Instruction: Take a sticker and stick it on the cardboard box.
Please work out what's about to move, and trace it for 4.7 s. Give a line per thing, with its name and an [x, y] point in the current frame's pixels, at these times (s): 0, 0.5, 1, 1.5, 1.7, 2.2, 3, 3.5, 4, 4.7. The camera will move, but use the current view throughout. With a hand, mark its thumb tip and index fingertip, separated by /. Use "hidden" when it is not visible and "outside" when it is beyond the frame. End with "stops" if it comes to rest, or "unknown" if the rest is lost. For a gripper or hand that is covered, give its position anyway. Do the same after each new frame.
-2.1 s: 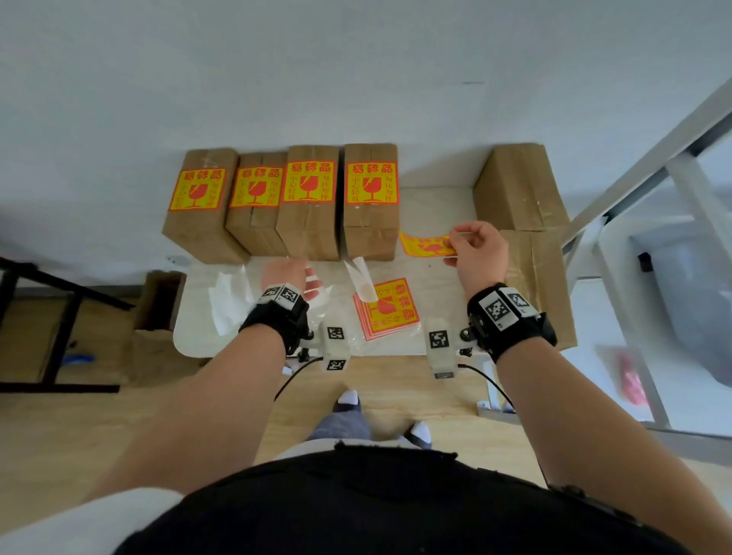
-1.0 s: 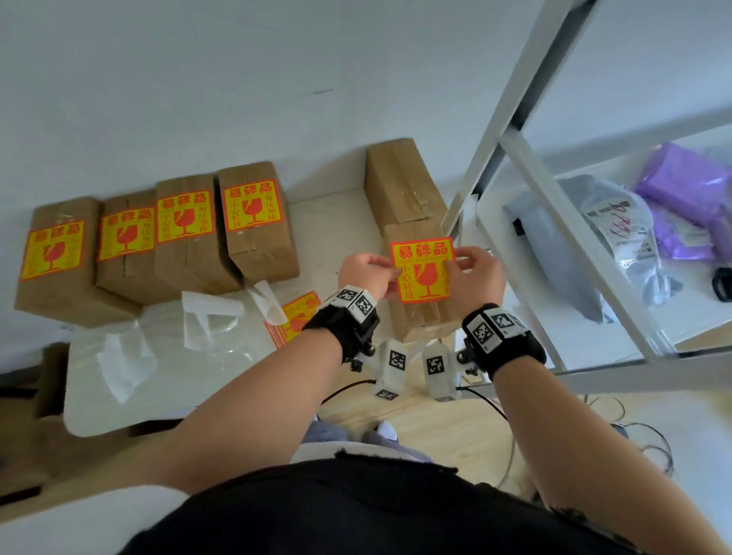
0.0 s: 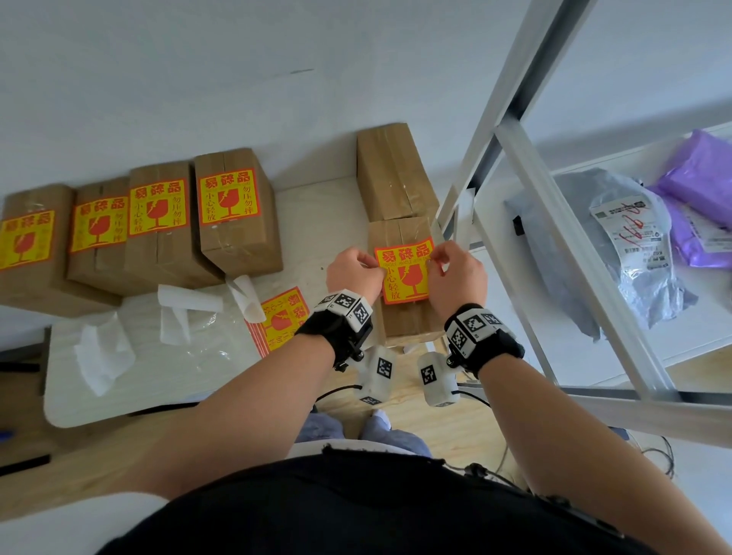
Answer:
yellow and red fragile sticker: [406, 271] [406, 270] [402, 269] [402, 274] [402, 273] [404, 275] [376, 273] [328, 234] [303, 176] [299, 184]
brown cardboard box: [406, 286] [406, 286] [406, 286] [406, 286] [406, 286] [405, 287] [374, 280] [332, 259] [303, 183] [295, 193]
left hand: [382, 272]/[377, 266] [384, 271]/[383, 265] [379, 264]/[384, 260] [378, 270]/[373, 247] [378, 270]/[376, 251] [385, 258]/[368, 246] [363, 276]/[336, 242] [297, 223]/[286, 210] [286, 193]/[271, 161] [293, 194]/[291, 166]
right hand: [437, 260]/[431, 259] [435, 257]/[430, 252] [426, 257]/[430, 244] [417, 270]/[433, 236] [415, 271]/[434, 237] [419, 270]/[434, 238] [397, 270]/[400, 255] [348, 222]/[353, 240] [313, 176]/[318, 178] [345, 196]/[371, 141]

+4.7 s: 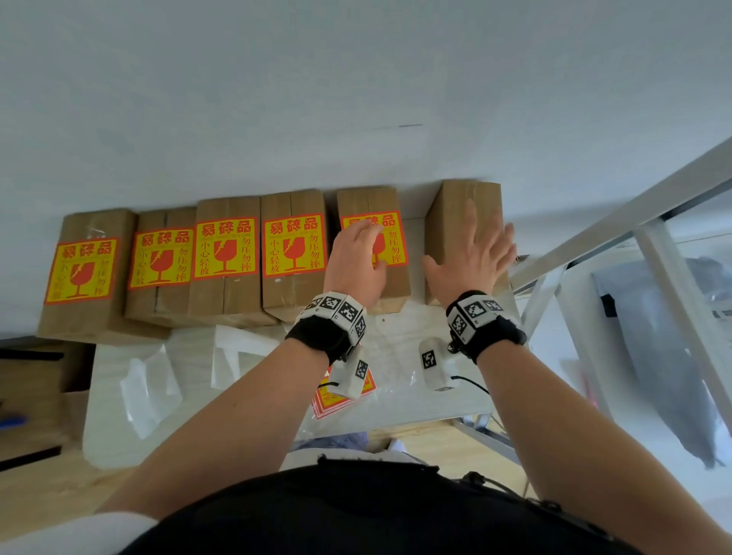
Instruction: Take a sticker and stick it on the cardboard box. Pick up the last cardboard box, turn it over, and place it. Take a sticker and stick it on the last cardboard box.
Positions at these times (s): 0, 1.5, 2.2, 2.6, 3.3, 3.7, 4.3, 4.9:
brown cardboard box: [463, 229] [485, 330] [487, 342] stops
yellow and red fragile sticker: [341, 389] [341, 389] [341, 389] [341, 389] [324, 393] [331, 392] [396, 374] [460, 396]
left hand: [378, 255]/[378, 223] [481, 405]/[463, 365] [325, 390]/[300, 392] [309, 395]/[276, 386] [321, 393]/[286, 382] [318, 399]/[291, 385] [352, 371]/[297, 360] [435, 360]/[427, 362]
right hand: [430, 259]/[470, 206] [525, 392]/[533, 366] [398, 360]/[405, 340] [376, 374]/[371, 364] [336, 393]/[346, 402] [347, 387]/[357, 397] [422, 351]/[414, 344] [467, 354]/[471, 337]

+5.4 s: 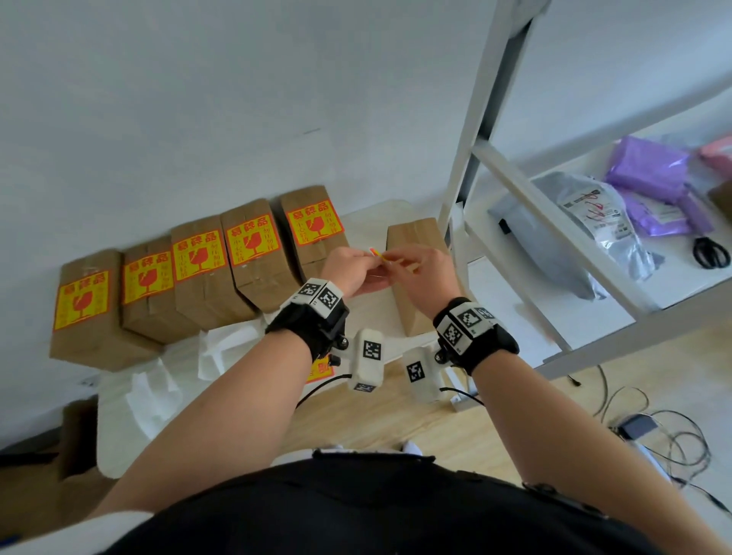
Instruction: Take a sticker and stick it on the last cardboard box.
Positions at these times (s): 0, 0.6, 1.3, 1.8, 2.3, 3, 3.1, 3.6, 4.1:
yellow and red fragile sticker: [389, 261] [398, 289] [387, 295] [385, 293] [383, 297] [379, 287] [378, 285] stops
left hand: [380, 263]/[388, 265] [380, 252]/[391, 264] [382, 256]/[387, 260] [381, 254]/[388, 260] [383, 251]/[388, 261] [382, 248]/[386, 253] stops
right hand: [387, 261]/[383, 255] [391, 259]/[383, 253] [392, 255]/[384, 256] [394, 257]/[388, 258] [396, 254]/[388, 260] [392, 249]/[386, 252] stops

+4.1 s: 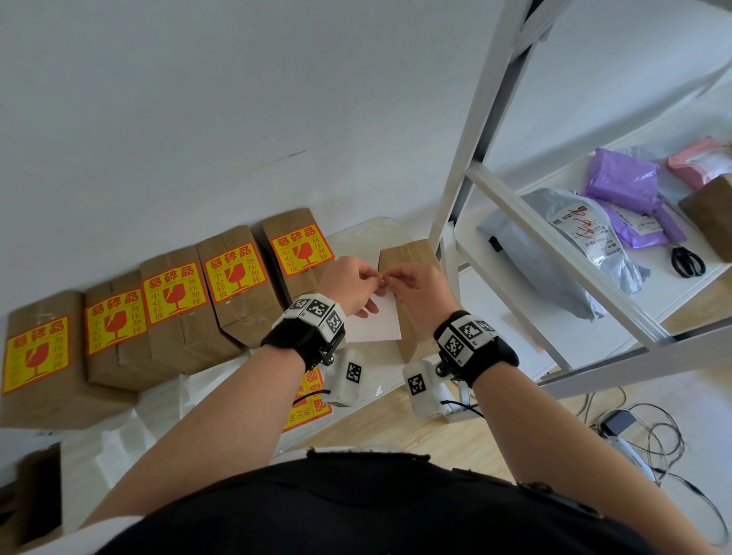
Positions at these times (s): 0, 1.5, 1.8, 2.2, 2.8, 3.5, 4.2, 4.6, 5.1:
yellow and red fragile sticker: [374, 314] [389, 328] [401, 336] [398, 338] [392, 341] [390, 342] [378, 336] stops
left hand: [378, 276]/[383, 281] [392, 280]/[399, 292] [406, 288]/[411, 301] [401, 292]/[407, 304] [397, 298]/[404, 306] [388, 300]/[396, 310] [388, 293]/[386, 301] [385, 291]/[384, 297] [388, 287]/[386, 294]
right hand: [389, 278]/[380, 279] [402, 286]/[396, 293] [415, 289]/[409, 297] [416, 298]/[406, 301] [407, 303]/[399, 304] [404, 304]/[395, 306] [398, 300]/[385, 304] [397, 295]/[386, 299] [398, 291]/[387, 298]

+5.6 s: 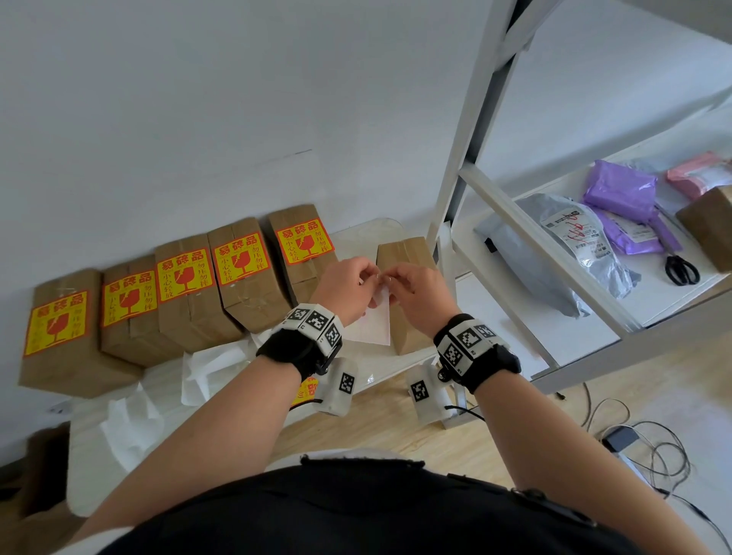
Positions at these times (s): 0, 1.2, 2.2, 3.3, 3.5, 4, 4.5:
yellow and red fragile sticker: [371, 316] [379, 307] [359, 300] [395, 277] [407, 282] [417, 278] [416, 283]
white sticker backing paper: hidden [370, 311] hidden [222, 370] stops
left hand: [379, 272]/[379, 280] [374, 276]/[376, 285] [239, 303]/[235, 320] [385, 280]/[381, 275] [389, 283]/[385, 285] [398, 274]/[387, 268] [393, 280]/[380, 276]
right hand: [388, 277]/[379, 285] [402, 278]/[391, 286] [381, 273]/[372, 279] [425, 274]/[427, 279] [440, 275]/[438, 281] [448, 276]/[445, 283] [446, 279]/[445, 286]

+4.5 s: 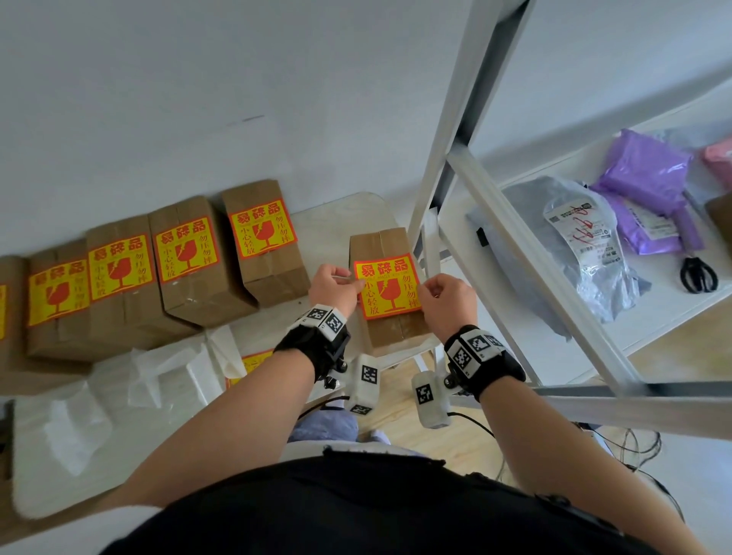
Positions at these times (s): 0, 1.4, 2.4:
brown cardboard box: [389, 291] [384, 282] [320, 210]
yellow and red fragile sticker: [388, 286] [382, 279] [321, 210]
left hand: [363, 281]/[347, 276] [383, 285]/[361, 267] [325, 236]/[288, 227]
right hand: [423, 285]/[420, 293] [412, 277]/[416, 308] [350, 216]/[346, 211]

